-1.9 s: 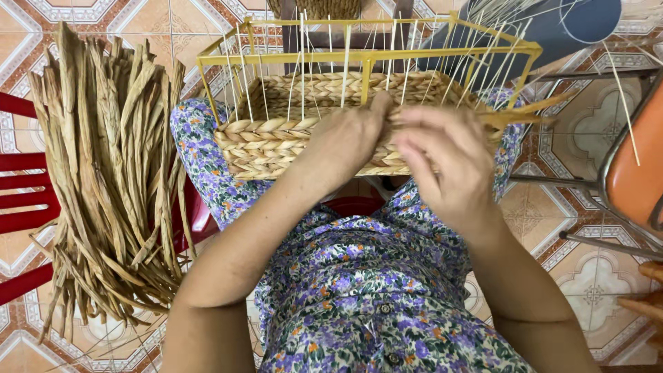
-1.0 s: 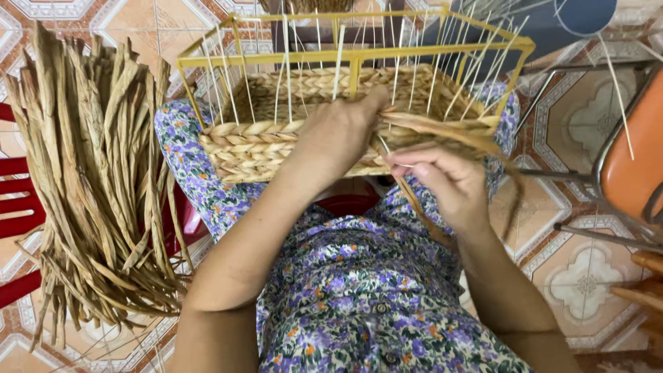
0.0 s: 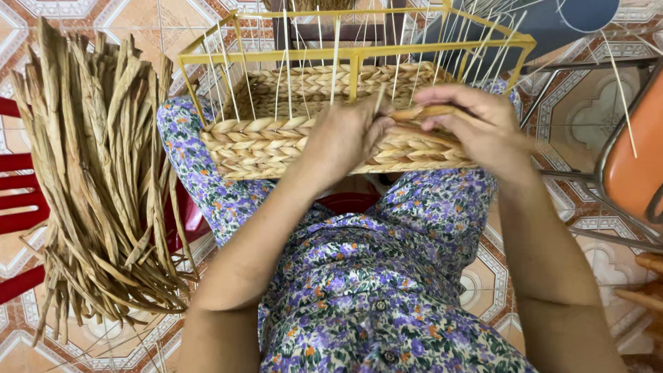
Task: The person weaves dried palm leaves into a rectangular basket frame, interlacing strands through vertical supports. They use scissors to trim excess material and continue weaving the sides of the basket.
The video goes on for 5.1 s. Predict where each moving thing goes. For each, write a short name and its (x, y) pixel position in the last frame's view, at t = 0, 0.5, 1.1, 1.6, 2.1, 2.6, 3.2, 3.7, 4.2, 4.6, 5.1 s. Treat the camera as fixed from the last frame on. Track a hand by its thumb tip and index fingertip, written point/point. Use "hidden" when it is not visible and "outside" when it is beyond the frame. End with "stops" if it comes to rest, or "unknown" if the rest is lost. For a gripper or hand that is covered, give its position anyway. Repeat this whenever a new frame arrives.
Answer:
golden-brown dried leaf strand: (440, 111) (425, 214) (435, 120) (441, 127) (474, 116) (441, 121) (474, 119) (437, 121) (463, 119) (477, 118) (454, 132)
left hand: (393, 120)/(389, 113) (384, 108)/(387, 107) (370, 107)/(370, 105) (404, 125)/(404, 111) (395, 116)/(394, 115) (413, 108)/(410, 114) (410, 120)/(417, 102) (412, 116)/(413, 118) (434, 108)/(436, 109) (424, 118)/(431, 91) (433, 113)/(426, 111)
right hand: (433, 113)/(415, 106) (410, 145)/(399, 146) (449, 142)/(457, 131) (446, 131)/(449, 124) (417, 93)/(412, 90) (445, 126)/(452, 112) (434, 172)/(423, 163) (439, 111)/(434, 106) (476, 129)/(490, 120) (463, 159)/(475, 150) (458, 105)/(453, 87)

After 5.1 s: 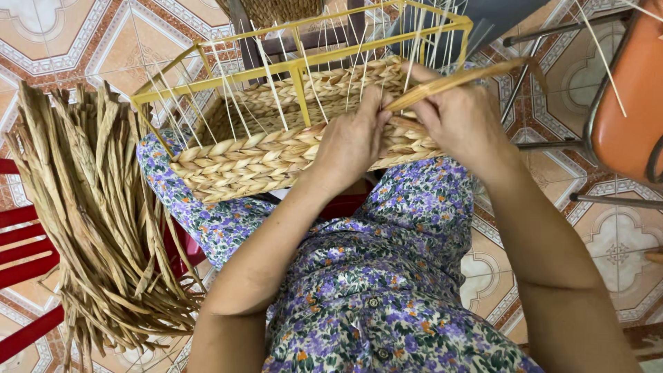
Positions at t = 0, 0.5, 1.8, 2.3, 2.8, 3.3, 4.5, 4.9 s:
golden-brown dried leaf strand: (414, 124) (435, 102) (425, 120) (444, 106) (456, 102) (443, 116) (467, 101) (449, 80)
left hand: (390, 109)/(384, 108) (397, 103)/(401, 107) (408, 102)/(406, 104) (426, 97)/(431, 98) (425, 120)/(423, 91) (429, 101)/(423, 102) (439, 109)/(449, 80) (439, 92)/(427, 93)
right hand: (415, 97)/(407, 80) (447, 112)/(450, 86) (433, 97)/(431, 93) (463, 108)/(477, 102) (468, 143)/(469, 130) (455, 83)/(449, 77) (489, 118)/(493, 110) (450, 59)/(469, 40)

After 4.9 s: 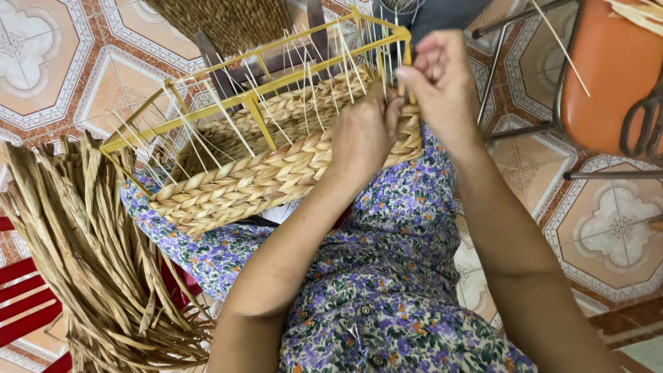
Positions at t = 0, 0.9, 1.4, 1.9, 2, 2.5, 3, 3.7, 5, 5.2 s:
woven basket with yellow wire frame: (269, 130) (270, 135) (270, 135) (270, 135) (270, 135) (270, 135) (273, 131) (270, 130) (245, 125) (344, 127)
long pale dried leaf strand: hidden hidden hidden (62, 187) (172, 169) (539, 113) (430, 104) (416, 95) (404, 40) (298, 94)
left hand: (398, 100)/(388, 102) (183, 195)/(178, 182) (93, 241)/(86, 244) (61, 223)/(54, 217) (146, 215)/(137, 208) (349, 171)/(349, 156) (402, 101)/(402, 100) (396, 94)/(401, 96) (334, 34)/(330, 50) (178, 152)/(171, 176)
right hand: (403, 68)/(417, 49) (489, 80)/(492, 63) (453, 97)/(451, 94) (362, 135)/(353, 121) (348, 165)/(337, 136) (591, 141)/(588, 132) (442, 104)/(437, 96) (414, 94)/(411, 88) (499, 69)/(499, 47) (513, 106)/(461, 70)

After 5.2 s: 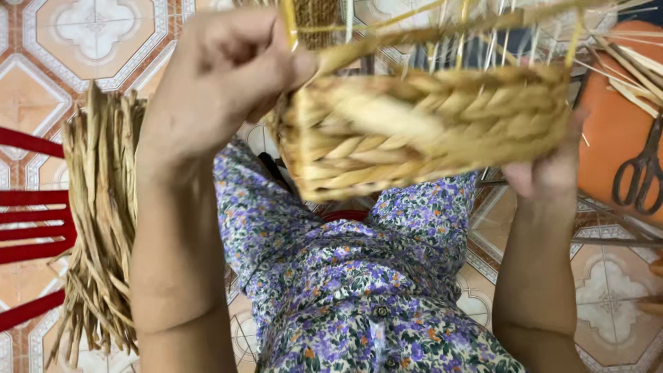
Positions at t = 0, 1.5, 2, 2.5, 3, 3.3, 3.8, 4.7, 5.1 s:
woven basket with yellow wire frame: (425, 93) (352, 121) (350, 122) (353, 111) (339, 122) (339, 117) (351, 126) (345, 130) (341, 133)
long pale dried leaf strand: (414, 39) (326, 234) (330, 226) (300, 174) (311, 148) (339, 130) (452, 75) (347, 164) (365, 161)
left hand: (299, 66)/(281, 88) (254, 163)/(256, 156) (272, 152)/(282, 138) (267, 145)/(273, 142) (288, 163)/(274, 158) (275, 158)/(266, 151) (282, 157)/(285, 152) (271, 152)/(253, 129) (307, 172)/(305, 163)
right hand: (567, 116)/(521, 85) (279, 153)/(279, 148) (324, 165)/(328, 147) (296, 183)/(279, 159) (310, 154)/(296, 139) (303, 165)/(291, 138) (315, 136)/(311, 137) (347, 179)/(323, 173) (353, 168)/(341, 161)

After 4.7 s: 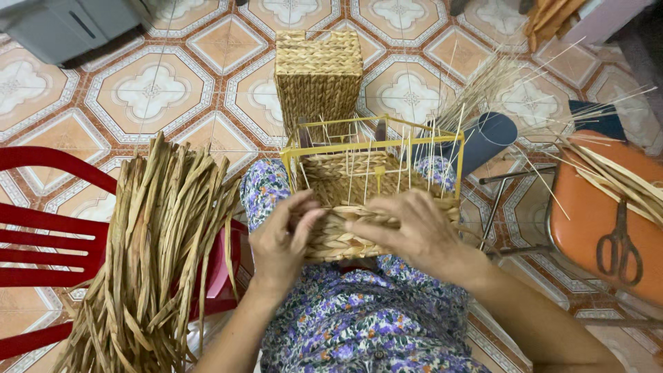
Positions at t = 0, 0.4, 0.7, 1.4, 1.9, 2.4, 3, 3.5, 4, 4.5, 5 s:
long pale dried leaf strand: (378, 218) (392, 217) (377, 225) (392, 254) (382, 220) (425, 147) (402, 207) (421, 206) (455, 231) (393, 221) (392, 219)
left hand: (318, 202)/(308, 183) (343, 222)/(340, 215) (339, 211)/(332, 209) (340, 202)/(342, 200) (355, 219)/(353, 199) (349, 207)/(341, 203) (366, 204)/(368, 202) (349, 200)/(347, 177) (372, 230)/(358, 223) (369, 213)/(368, 194) (364, 202)/(365, 192)
right hand: (374, 231)/(357, 224) (382, 222)/(371, 216) (371, 205)/(361, 189) (390, 214)/(400, 206) (396, 223)/(393, 213) (373, 193)/(366, 187) (402, 216)/(403, 196) (409, 239)/(410, 222) (381, 210)/(371, 199) (390, 198)/(389, 190) (386, 184)/(392, 178)

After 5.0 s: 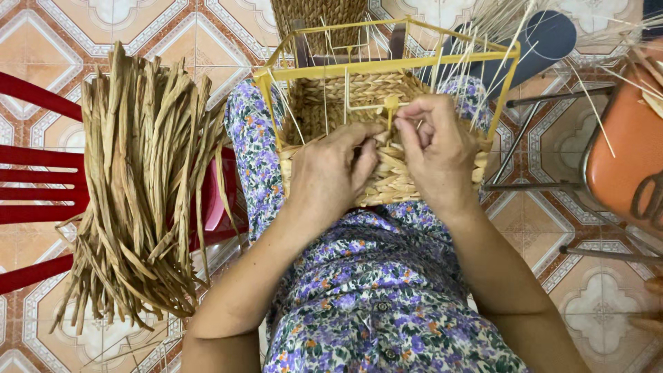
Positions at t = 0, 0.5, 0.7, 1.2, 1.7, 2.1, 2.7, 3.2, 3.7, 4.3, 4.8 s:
woven basket with yellow wire frame: (385, 119) (385, 121) (388, 124) (382, 119) (379, 124) (379, 123) (371, 125) (371, 126) (378, 126) (381, 130) (362, 123)
long pale dried leaf strand: (409, 166) (426, 187) (429, 194) (438, 198) (502, 105) (507, 150) (470, 151) (573, 178) (558, 178) (432, 155) (432, 155)
left hand: (375, 143)/(378, 131) (378, 141)/(372, 139) (377, 139)/(372, 142) (377, 166)/(398, 137) (408, 145)/(396, 137) (399, 148)/(393, 137) (411, 145)/(408, 138) (425, 151)/(418, 148) (420, 137)/(418, 128) (370, 144)/(373, 120) (127, 190)/(115, 191)
right hand: (403, 118)/(413, 110) (465, 146)/(467, 138) (485, 157)/(486, 151) (492, 172)/(493, 157) (442, 174)/(437, 160) (447, 130)/(441, 125) (473, 158)/(477, 144) (468, 149)/(455, 133) (451, 160)/(451, 143) (484, 150)/(491, 143) (534, 149)/(529, 146)

